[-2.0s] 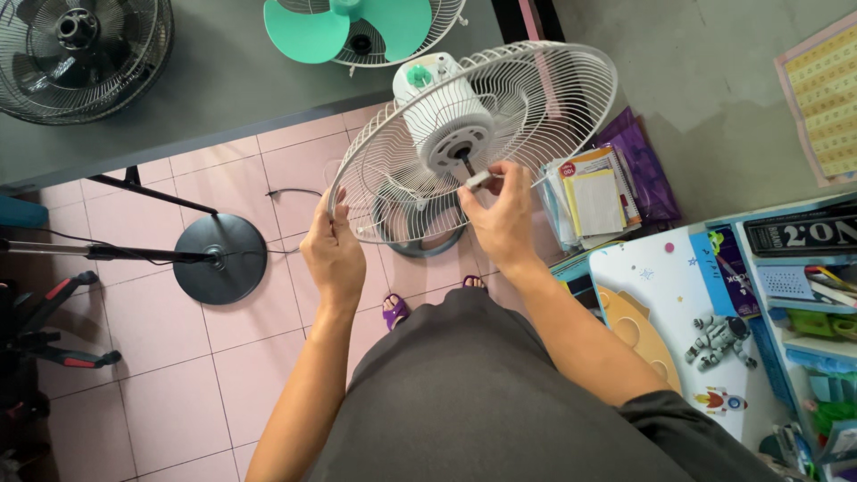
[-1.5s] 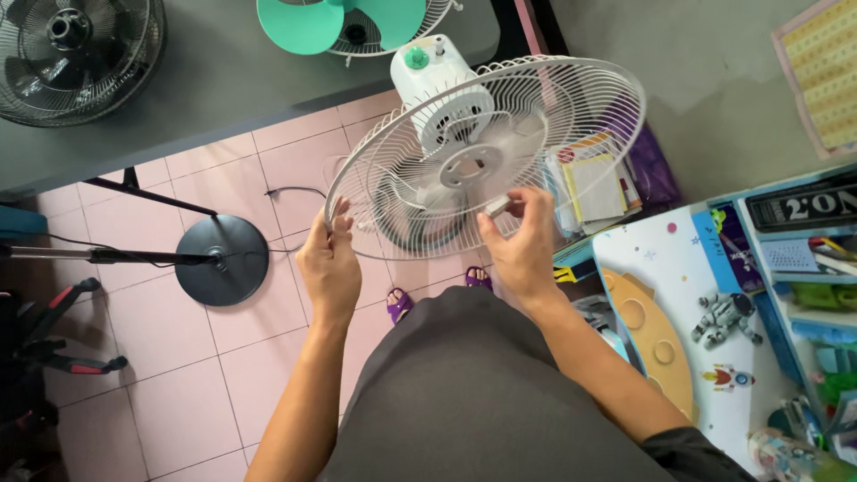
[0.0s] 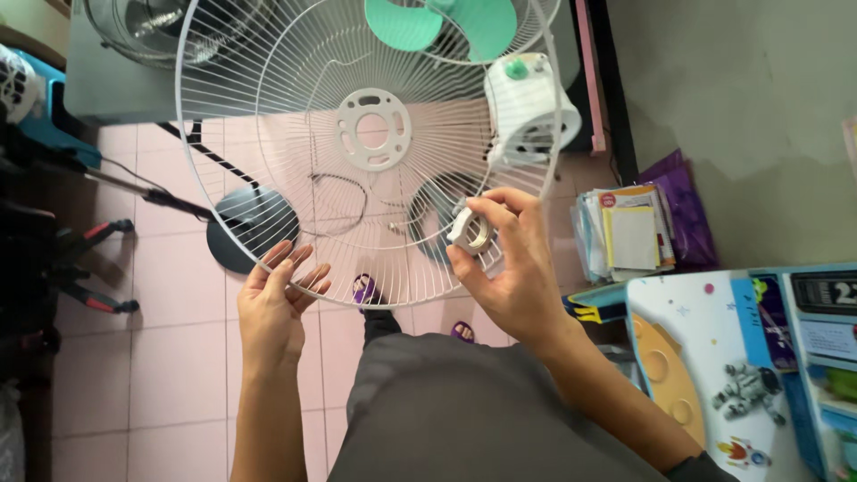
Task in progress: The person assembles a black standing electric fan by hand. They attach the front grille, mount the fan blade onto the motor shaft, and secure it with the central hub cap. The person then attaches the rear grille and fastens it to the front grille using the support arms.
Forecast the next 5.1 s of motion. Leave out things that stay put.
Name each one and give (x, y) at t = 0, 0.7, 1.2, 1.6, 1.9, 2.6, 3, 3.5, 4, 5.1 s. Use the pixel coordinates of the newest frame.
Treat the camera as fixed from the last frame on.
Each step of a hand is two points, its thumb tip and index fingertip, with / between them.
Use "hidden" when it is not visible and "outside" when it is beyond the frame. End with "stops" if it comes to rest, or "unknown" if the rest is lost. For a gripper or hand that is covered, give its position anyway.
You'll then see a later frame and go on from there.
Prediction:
white wire rear fan grille: (372, 130) outside outside outside outside stops
white plastic grille lock nut: (470, 229) (454, 66) (473, 23) (487, 23) (496, 33) (469, 17) outside stops
black wire rear fan grille: (167, 19) (167, 19) (167, 19) (167, 19) (167, 19) (167, 19) (167, 19) outside outside outside
black plastic grille lock nut: outside outside outside outside outside outside outside outside outside (158, 42)
left hand: (284, 264)/(287, 246) (327, 97)/(329, 92) (370, 38)/(368, 39) (406, 33)/(400, 33) (403, 21)/(380, 28) (382, 39)/(383, 34) (259, 100)/(263, 95) (203, 105)/(204, 102) (224, 28)/outside (189, 52)/(152, 40)
right hand: (455, 253)/(473, 201) (439, 84)/(468, 49) (462, 40)/(484, 16) (482, 37)/(502, 17) (489, 46)/(510, 25) (459, 23)/(468, 1) (324, 40)/(329, 33) (307, 56)/(310, 60) (339, 60)/(341, 60) (356, 2)/(358, 5)

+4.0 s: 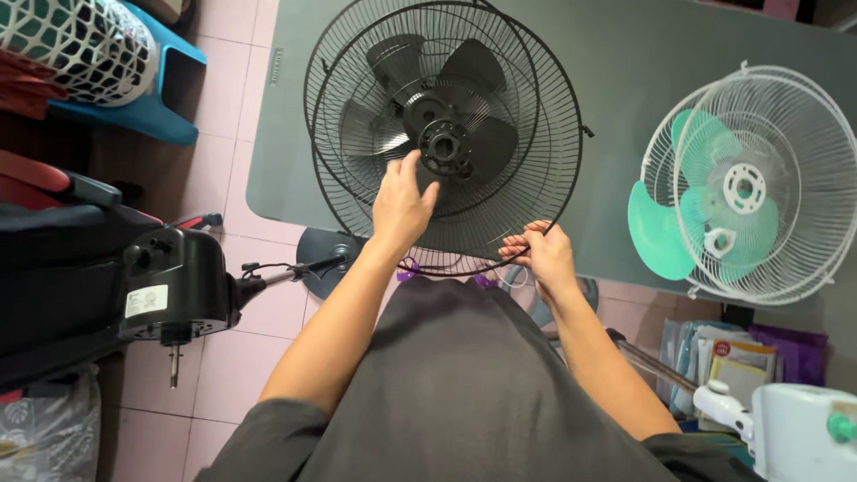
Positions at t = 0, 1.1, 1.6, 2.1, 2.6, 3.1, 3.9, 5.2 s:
black wire rear fan grille: (443, 138) (541, 99) (513, 127) (477, 129) (390, 246) (150, 457) (110, 371) (134, 282)
black plastic grille lock nut: (443, 145) (390, 224) (415, 225) (437, 225) stops
left hand: (437, 184)/(415, 149) (406, 226)/(374, 203) (510, 242)/(507, 211) (377, 257)/(393, 247) (257, 333)/(268, 310) (62, 477)/(83, 451) outside (28, 298)/(39, 282)
right hand: (529, 232)/(528, 225) (586, 205)/(585, 207) (550, 217)/(546, 218) (531, 220)/(532, 212) (476, 281)/(475, 265) (410, 336)/(400, 308) (337, 310)/(331, 283) (383, 231)/(383, 215)

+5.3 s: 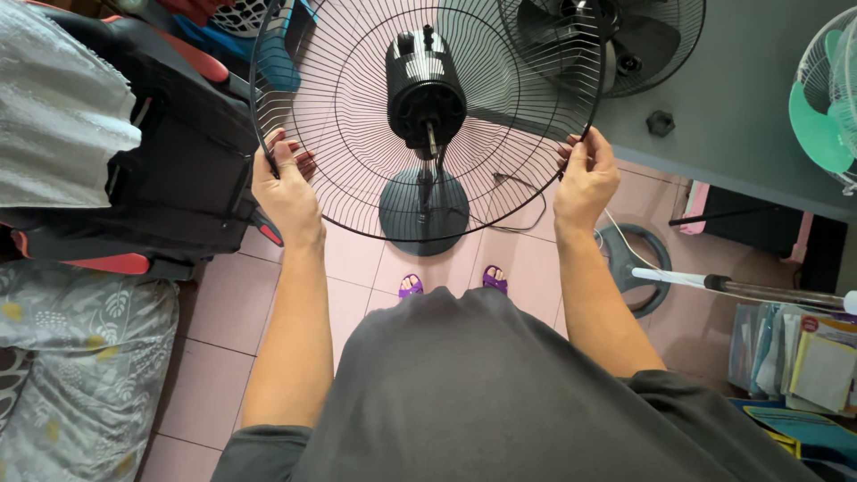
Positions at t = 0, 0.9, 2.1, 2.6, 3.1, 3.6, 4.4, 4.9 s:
black wire rear fan grille: (426, 100) (424, 98) (439, 98) (438, 97) (441, 98) stops
left hand: (279, 142)/(284, 132) (283, 150)/(287, 139) (301, 148)/(301, 135) (297, 119)/(308, 123) (301, 128)/(311, 129) (304, 125)/(314, 126) (307, 120)/(316, 122) (304, 126)/(314, 129)
right hand: (581, 142)/(581, 127) (585, 134)/(587, 118) (591, 128)/(593, 123) (555, 132)/(574, 109) (420, 130)/(454, 107) (426, 134)/(455, 110) (467, 156)/(469, 153) (444, 137)/(447, 157)

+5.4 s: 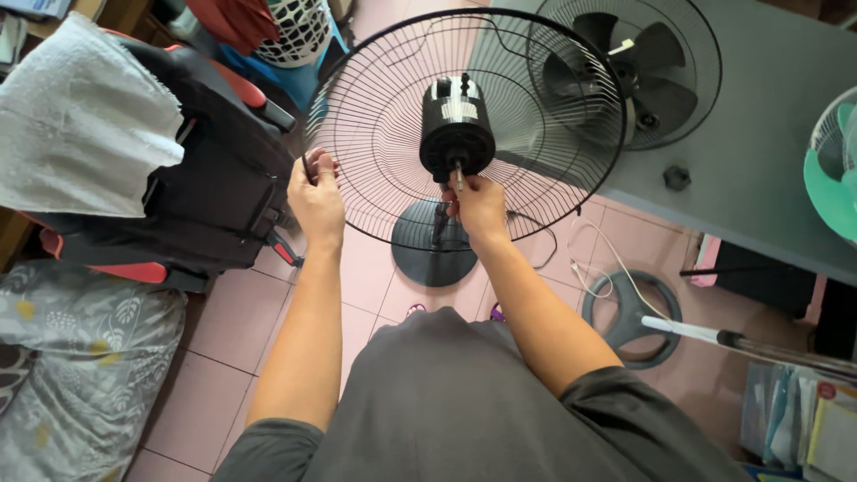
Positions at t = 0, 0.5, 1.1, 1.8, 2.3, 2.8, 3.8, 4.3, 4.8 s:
black wire rear fan grille: (462, 134) (469, 136) (468, 139) (467, 137) (466, 133) (470, 134) (464, 136) (441, 145) (428, 146)
left hand: (325, 153)/(326, 154) (333, 164)/(328, 168) (380, 217)/(384, 212) (378, 214)/(383, 212) (376, 208)/(381, 206) (379, 208)/(385, 205) (378, 209)/(383, 206) (365, 215)/(369, 214) (359, 224)/(363, 223)
right hand: (453, 172)/(447, 187) (461, 174)/(452, 187) (461, 176)/(451, 186) (460, 176)/(455, 188) (484, 203)/(487, 199) (473, 170)/(474, 171) (485, 175)/(492, 159) (545, 227)/(544, 218) (450, 263)/(448, 267)

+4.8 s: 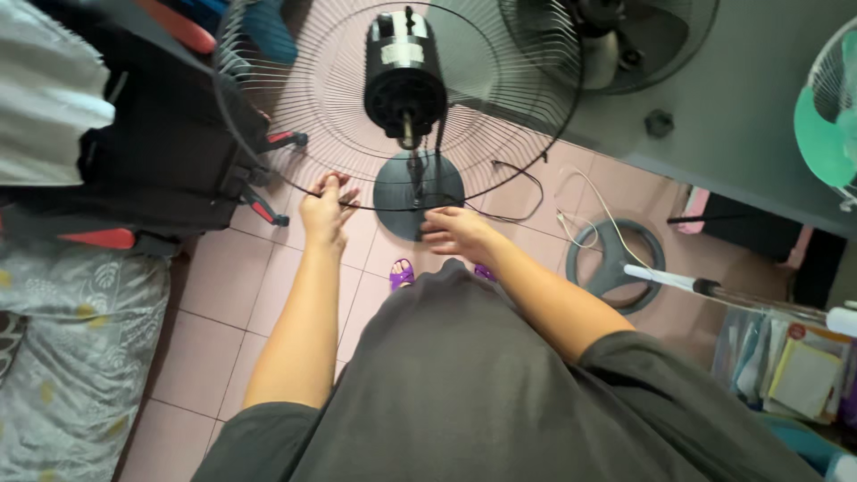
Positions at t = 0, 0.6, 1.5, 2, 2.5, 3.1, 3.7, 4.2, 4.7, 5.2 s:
black wire rear fan grille: (402, 87) (422, 72) (412, 80) (426, 71) (429, 70) (342, 100) (316, 130) (392, 121) (425, 86) (420, 75)
black plastic grille lock nut: (657, 123) (657, 123) (657, 123) (657, 123) (657, 123) (657, 123) (645, 141) (584, 120) (492, 152) (511, 134)
left hand: (332, 178)/(337, 176) (337, 167)/(343, 165) (327, 179)/(333, 176) (342, 164)/(348, 161) (343, 159)/(350, 156) (311, 187)/(314, 186) (300, 199)/(303, 200) (313, 184)/(315, 183) (324, 164)/(331, 163) (323, 161)/(328, 159)
right hand: (431, 215)/(430, 220) (417, 200)/(414, 206) (477, 223)/(484, 211) (506, 178)/(499, 184) (506, 170)/(500, 176) (624, 157)/(634, 152) (615, 165)/(626, 156) (586, 139)/(588, 139) (528, 168)/(557, 139) (538, 131)/(547, 133)

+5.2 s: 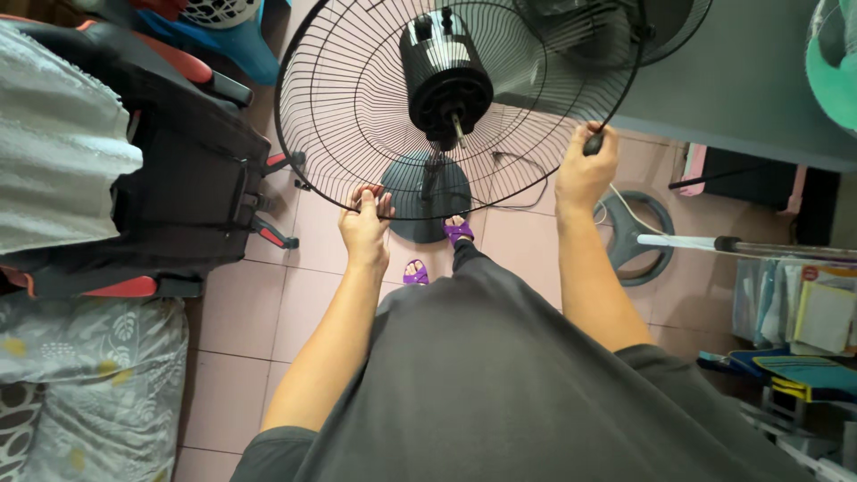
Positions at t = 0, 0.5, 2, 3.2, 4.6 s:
black plastic grille lock nut: (592, 142) (606, 136) (552, 146) (463, 114) (470, 104)
left hand: (366, 191)/(369, 188) (339, 177)/(295, 160) (330, 144)/(332, 140) stops
right hand: (584, 127)/(592, 128) (596, 117)/(591, 123) (533, 161)/(571, 117) (442, 130)/(465, 99) (446, 105)/(490, 92)

